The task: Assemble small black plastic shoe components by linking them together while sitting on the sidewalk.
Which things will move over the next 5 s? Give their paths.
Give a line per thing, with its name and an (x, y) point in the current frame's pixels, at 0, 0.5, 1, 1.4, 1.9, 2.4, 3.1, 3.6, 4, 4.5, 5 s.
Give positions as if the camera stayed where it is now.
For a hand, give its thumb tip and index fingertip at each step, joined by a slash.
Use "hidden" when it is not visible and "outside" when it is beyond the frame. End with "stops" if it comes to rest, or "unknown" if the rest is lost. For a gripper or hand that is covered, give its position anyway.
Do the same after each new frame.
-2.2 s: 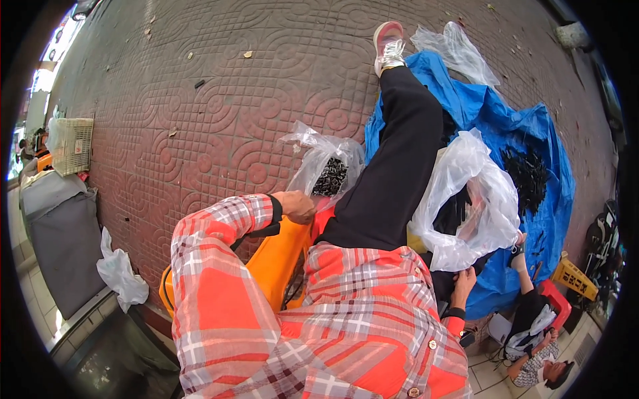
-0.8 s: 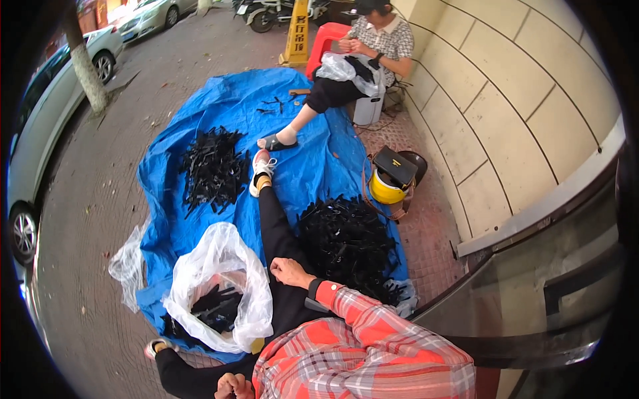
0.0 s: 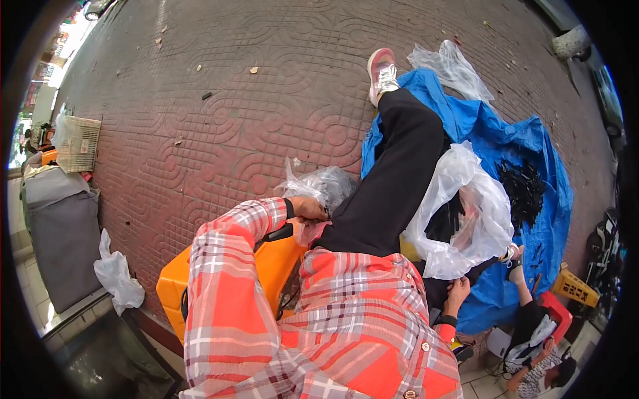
bunch of small metal buckles: (326, 211) hidden hidden hidden (424, 275) (422, 264) (438, 226) (442, 216) hidden hidden hidden
black shoe strap: hidden hidden hidden hidden hidden hidden (478, 222) (454, 223) hidden hidden hidden
left hand: (325, 218)/(319, 223) (313, 225)/(308, 230) (443, 251)/(434, 257) (452, 265)/(437, 271) (428, 284)/(430, 281) (422, 270)/(428, 273) (445, 234)/(448, 229) (442, 216)/(449, 213) (471, 233)/(471, 235) (460, 241)/(462, 242) (462, 256)/(466, 252)
right hand: (458, 275)/(456, 275) (474, 287)/(473, 285) (459, 368)/(453, 377) (471, 288)/(467, 281) (478, 276)/(476, 274) (450, 205)/(453, 203) (474, 227)/(476, 222) (457, 236)/(452, 225) (465, 268)/(463, 257) (457, 271)/(457, 259) (465, 272)/(458, 265)

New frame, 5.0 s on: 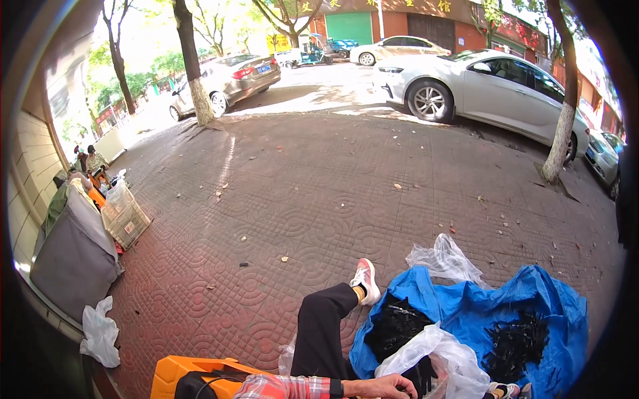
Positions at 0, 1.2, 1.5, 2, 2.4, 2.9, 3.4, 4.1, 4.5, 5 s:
black shoe strap: hidden hidden hidden hidden hidden (424, 391) (412, 396) stops
right hand: outside outside outside (408, 389)/(421, 385) (423, 392)/(439, 385) (430, 389)/(440, 385) (420, 393)/(433, 389) (419, 393)/(421, 390) (420, 393)/(422, 391) (416, 393)/(432, 392)

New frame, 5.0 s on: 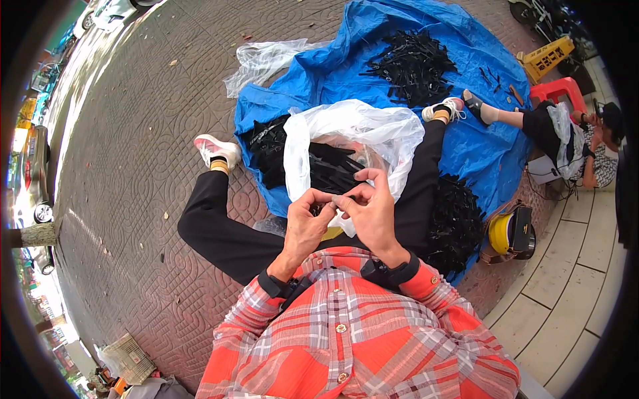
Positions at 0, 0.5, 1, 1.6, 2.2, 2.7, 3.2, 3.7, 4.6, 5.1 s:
bunch of small metal buckles: (316, 208) hidden hidden (309, 209) (314, 211) (322, 215) hidden hidden hidden (274, 218)
left hand: (334, 202)/(334, 201) (317, 198)/(328, 194) (318, 204)/(320, 194) (333, 210)/(333, 197) (336, 208)/(335, 201) (343, 217)/(342, 208) (318, 192)/(329, 197) (333, 207)/(334, 210) (257, 170)/(259, 173) (275, 199)/(283, 196)
right hand: (338, 197)/(356, 179) (339, 221)/(335, 200) (342, 201)/(347, 177) (341, 204)/(340, 184) (341, 191)/(346, 178) (344, 202)/(346, 183) (346, 200)/(347, 182) (345, 211)/(344, 195) (364, 209)/(363, 205) (342, 162)/(340, 153)

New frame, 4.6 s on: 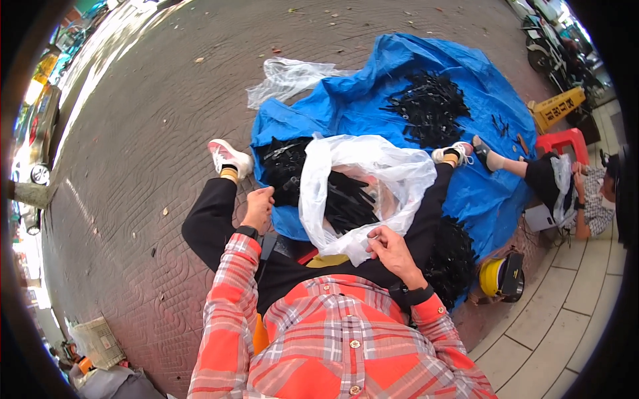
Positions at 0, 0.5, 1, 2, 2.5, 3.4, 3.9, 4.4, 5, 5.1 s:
bunch of small metal buckles: hidden (286, 237) (339, 215) hidden hidden hidden hidden (336, 228) hidden hidden
black shoe strap: hidden hidden (385, 197) (355, 227) (355, 226) (351, 220) (343, 222) (363, 219) stops
left hand: (272, 186)/(273, 189) (291, 219)/(298, 218) (344, 215)/(351, 208) (345, 222)/(351, 215) (353, 226)/(357, 217) (360, 222)/(361, 213) (350, 224)/(348, 218) (358, 226)/(358, 216) (358, 220)/(362, 215) (358, 218)/(362, 214)
right hand: (372, 241)/(372, 237) (355, 193)/(354, 184) (385, 203)/(384, 191) (367, 236)/(358, 228) (360, 233)/(356, 235) (357, 220)/(367, 205) (348, 220)/(363, 203) (373, 212)/(376, 202) (377, 211)/(382, 203) (377, 211)/(381, 204)

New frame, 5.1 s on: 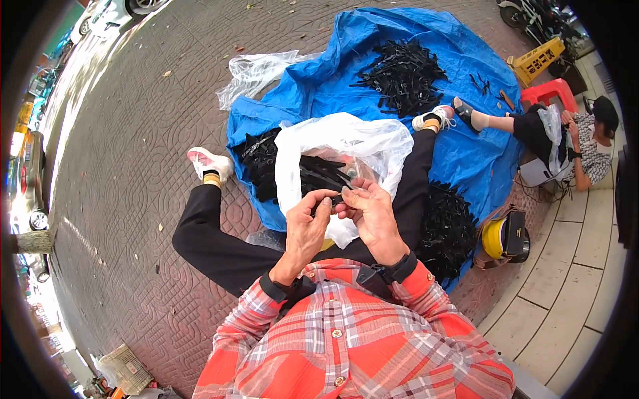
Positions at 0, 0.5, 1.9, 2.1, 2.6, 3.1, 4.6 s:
black shoe strap: (336, 199) (340, 200) (318, 211) (324, 204) (326, 214) (326, 215) (337, 229)
left hand: (328, 201)/(333, 195) (331, 202)/(337, 197) (316, 204)/(326, 196) (317, 204)/(325, 195) (326, 215)/(329, 203) (329, 223)/(330, 211) (340, 239)/(341, 227)
right hand: (347, 189)/(353, 181) (349, 191)/(351, 186) (331, 227)/(326, 212) (340, 217)/(345, 197) (338, 217)/(336, 199) (339, 219)/(335, 196) (343, 233)/(340, 209)

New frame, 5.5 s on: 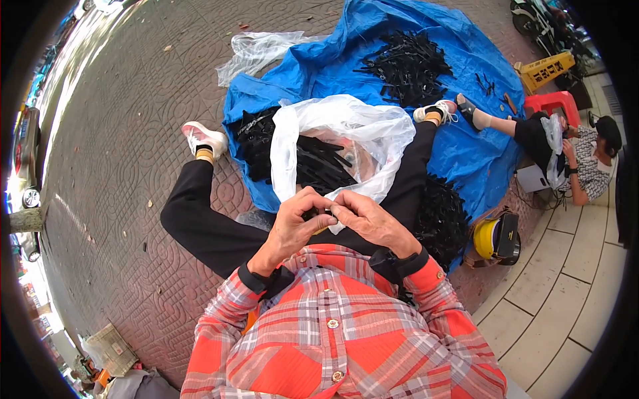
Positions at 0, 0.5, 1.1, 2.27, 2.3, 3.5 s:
left hand: (335, 222)/(333, 209) (321, 205)/(324, 215) (329, 212)/(326, 220) (305, 200)/(306, 223) (305, 201)/(305, 225) (240, 166)/(253, 162)
right hand: (335, 210)/(336, 214) (339, 216)/(339, 209) (341, 212)/(339, 208) (331, 212)/(327, 214) (331, 211)/(328, 213) (317, 164)/(321, 156)

